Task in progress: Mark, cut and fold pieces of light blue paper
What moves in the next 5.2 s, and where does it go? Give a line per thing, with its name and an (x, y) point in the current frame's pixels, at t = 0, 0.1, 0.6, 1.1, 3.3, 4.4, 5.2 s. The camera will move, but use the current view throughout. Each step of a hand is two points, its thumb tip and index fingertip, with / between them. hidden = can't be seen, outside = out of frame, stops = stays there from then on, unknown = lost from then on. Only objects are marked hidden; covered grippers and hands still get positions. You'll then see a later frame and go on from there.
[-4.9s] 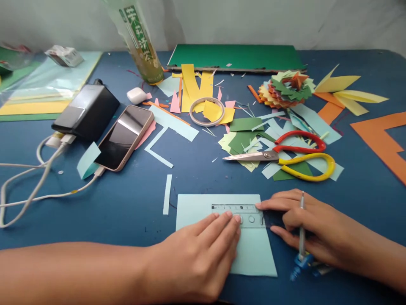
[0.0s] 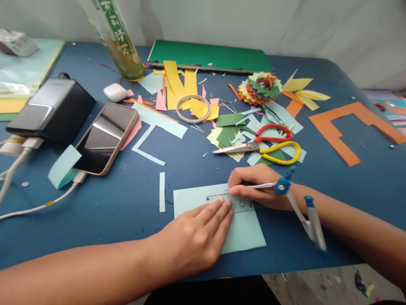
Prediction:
folded light blue paper sheet: (217, 219) (217, 219) (218, 225) (214, 222) (229, 227) stops
clear plastic ruler: (251, 202) (251, 202) (255, 201) (261, 204) (254, 216) stops
blue and silver drawing compass: (284, 188) (309, 200) (323, 238) (334, 241) hidden (263, 214) (269, 211)
left hand: (223, 232)/(234, 214) (224, 232)/(234, 217) (202, 206)/(201, 194) (202, 229)/(188, 209) (225, 248)/(233, 232) (225, 258)/(232, 228) (225, 255)/(232, 228)
right hand: (231, 192)/(236, 196) (252, 196)/(242, 194) (269, 208)/(275, 212) (279, 211)/(289, 214) unknown

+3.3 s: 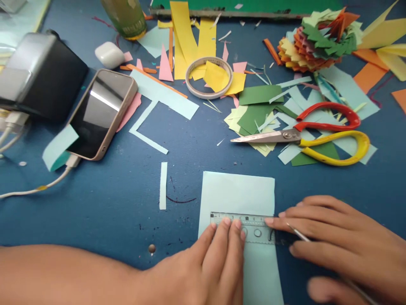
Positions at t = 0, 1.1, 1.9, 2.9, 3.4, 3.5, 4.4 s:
blue and silver drawing compass: hidden (302, 252) (317, 250) (327, 244) (302, 234) (302, 236) (310, 237)
left hand: (235, 269)/(247, 248) (234, 282)/(247, 244) (234, 277)/(247, 244) (235, 279)/(247, 243) (234, 277)/(246, 244) (234, 279)/(247, 246) (230, 275)/(245, 243)

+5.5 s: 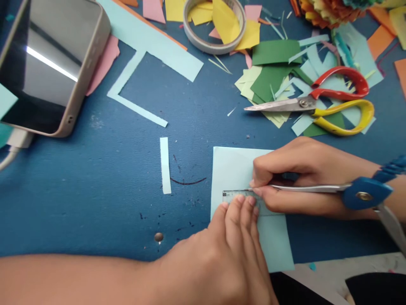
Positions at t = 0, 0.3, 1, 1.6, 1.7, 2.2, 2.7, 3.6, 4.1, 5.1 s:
folded light blue paper sheet: (249, 208) (249, 208) (241, 199) hidden hidden (319, 95) (254, 110) (267, 38) hidden hidden
blue and silver drawing compass: (366, 195) (389, 188) (364, 185) stops
red and yellow handled scissors: (310, 104) (310, 104) (310, 104) (310, 104) (310, 104) (310, 104) (310, 104) outside (386, 37) (301, 165)
left hand: (249, 240)/(262, 215) (254, 266)/(267, 222) (255, 188)/(253, 153) unknown
right hand: (260, 191)/(279, 201) (269, 189)/(283, 197) outside/(357, 141) (354, 236)/(346, 196) (365, 230)/(346, 185) unknown

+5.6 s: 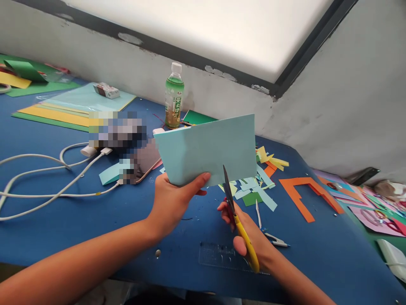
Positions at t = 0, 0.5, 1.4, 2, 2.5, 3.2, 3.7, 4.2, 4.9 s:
folded light blue paper sheet: (207, 152) (211, 154) (209, 155) (214, 158) (214, 161) stops
left hand: (209, 174)/(201, 171) (210, 178)/(202, 177) (210, 179)/(205, 176) (213, 183)/(207, 180) (215, 183)/(210, 180) (214, 186)/(209, 185) stops
right hand: (224, 217)/(219, 213) (224, 215)/(219, 216) (223, 223)/(224, 225) (227, 228)/(220, 221) (223, 218)/(223, 226) (221, 222)/(223, 230) stops

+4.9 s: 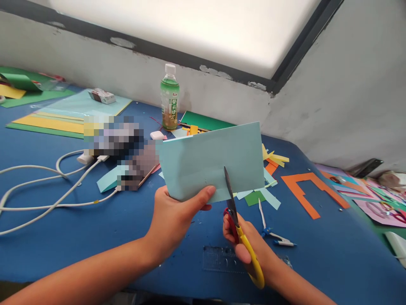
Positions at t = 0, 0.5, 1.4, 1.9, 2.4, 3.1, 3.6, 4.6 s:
folded light blue paper sheet: (213, 164) (209, 156) (225, 173) (223, 207) (208, 175) (155, 137) (149, 134) (187, 155)
red and yellow handled scissors: (235, 220) (237, 221) (278, 190) (274, 192) (290, 200) (233, 216) (231, 217) (229, 219)
left hand: (212, 189)/(207, 187) (209, 180)/(204, 178) (221, 188)/(218, 174) (232, 210)/(229, 196) (217, 183)/(207, 168) (176, 147)/(158, 134) (173, 147)/(156, 135) (198, 165)/(189, 146)
right hand: (223, 228)/(228, 234) (224, 230)/(230, 230) (239, 194)/(249, 196) (245, 214)/(256, 206) (288, 216)/(260, 213) (228, 237)/(229, 219) (229, 241)/(225, 219) (226, 230)/(231, 228)

